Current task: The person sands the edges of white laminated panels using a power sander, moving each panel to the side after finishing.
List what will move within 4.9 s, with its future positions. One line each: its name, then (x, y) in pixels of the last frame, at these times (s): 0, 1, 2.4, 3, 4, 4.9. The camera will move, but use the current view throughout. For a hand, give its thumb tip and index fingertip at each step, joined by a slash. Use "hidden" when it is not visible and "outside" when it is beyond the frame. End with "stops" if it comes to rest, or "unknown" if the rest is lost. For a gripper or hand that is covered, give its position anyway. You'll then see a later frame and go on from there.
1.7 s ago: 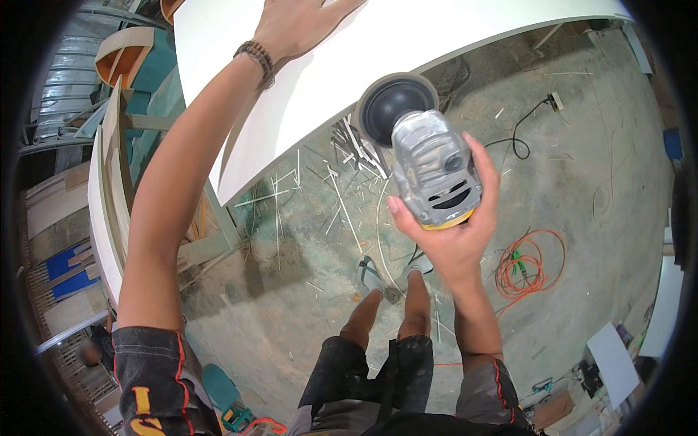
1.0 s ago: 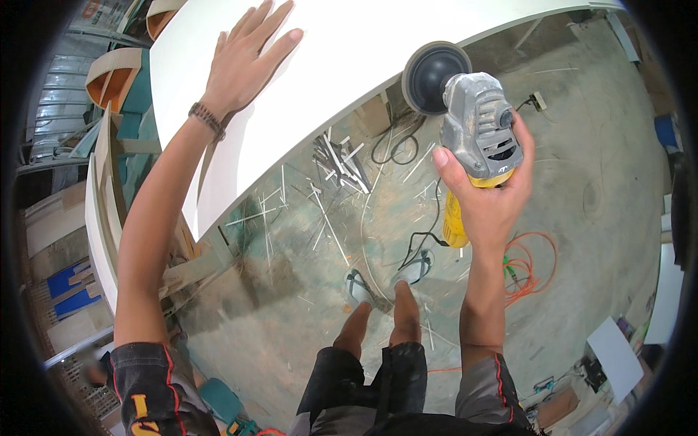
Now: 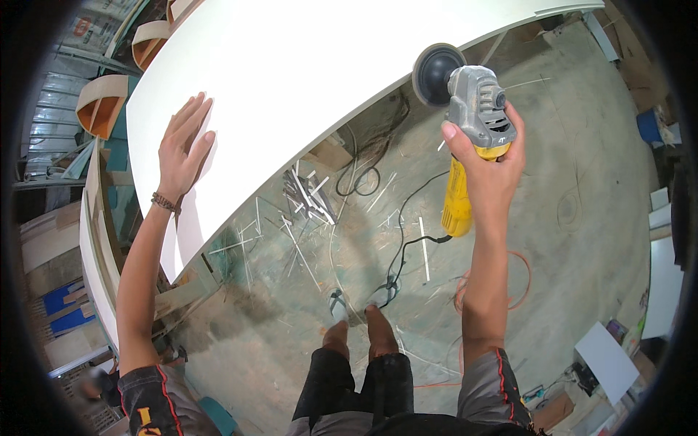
yellow and grey power sander: (473, 129) (536, 102) (557, 69) (567, 71) (515, 94) (571, 109)
left hand: (211, 135)/(208, 103) (226, 150)/(210, 120) (227, 204)/(225, 149) (228, 203)/(224, 151) (230, 199)/(227, 148) (259, 196)/(224, 150)
right hand: (447, 127)/(493, 104) (516, 113)/(547, 83) (544, 72)/(561, 60) (559, 63)/(571, 65) (505, 122)/(528, 71) (560, 112)/(578, 100)

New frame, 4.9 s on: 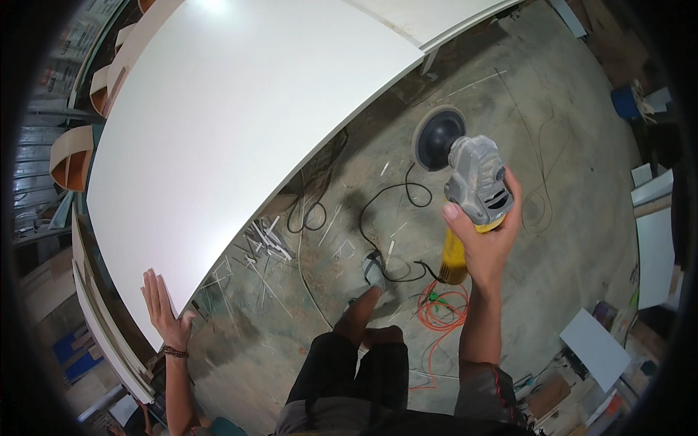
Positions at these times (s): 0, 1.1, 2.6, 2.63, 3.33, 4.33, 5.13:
yellow and grey power sander: (473, 191) (576, 373) (601, 403) (596, 406) (574, 415) (394, 431) (257, 396)
white laminated panel: (224, 125) (207, 114) (244, 272) (243, 273) (210, 212) (208, 246) (220, 314)
left hand: (189, 306)/(158, 275) (279, 120)/(292, 127) (256, 393)/(229, 387) (253, 392)/(226, 386) (177, 326)/(157, 320) (188, 316)/(159, 294) (165, 282)/(145, 255)
right hand: (447, 207)/(494, 165) (586, 370)/(602, 350) (611, 407)/(623, 384) (609, 409)/(622, 386) (586, 422)/(607, 390) outside/(418, 422) (260, 400)/(256, 394)

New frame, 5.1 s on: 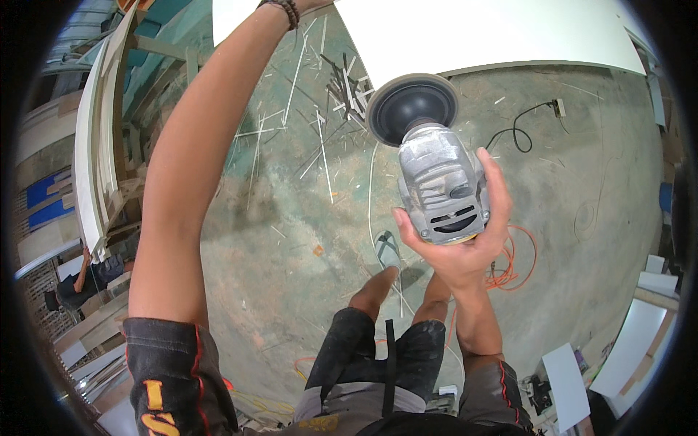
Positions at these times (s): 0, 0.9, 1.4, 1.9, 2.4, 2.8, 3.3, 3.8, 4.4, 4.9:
yellow and grey power sander: (438, 183) (427, 176) (431, 173) (491, 158) (552, 146) (589, 136) (621, 124) (639, 120) (648, 123) (642, 120)
right hand: (399, 218)/(481, 155) (389, 206)/(477, 145) (393, 208)/(475, 148) (441, 180)/(529, 136) (518, 151)/(574, 127) (568, 136)/(603, 123) (609, 121)/(627, 115) (633, 115)/(642, 112) (647, 116)/(649, 118) (636, 119)/(646, 113)

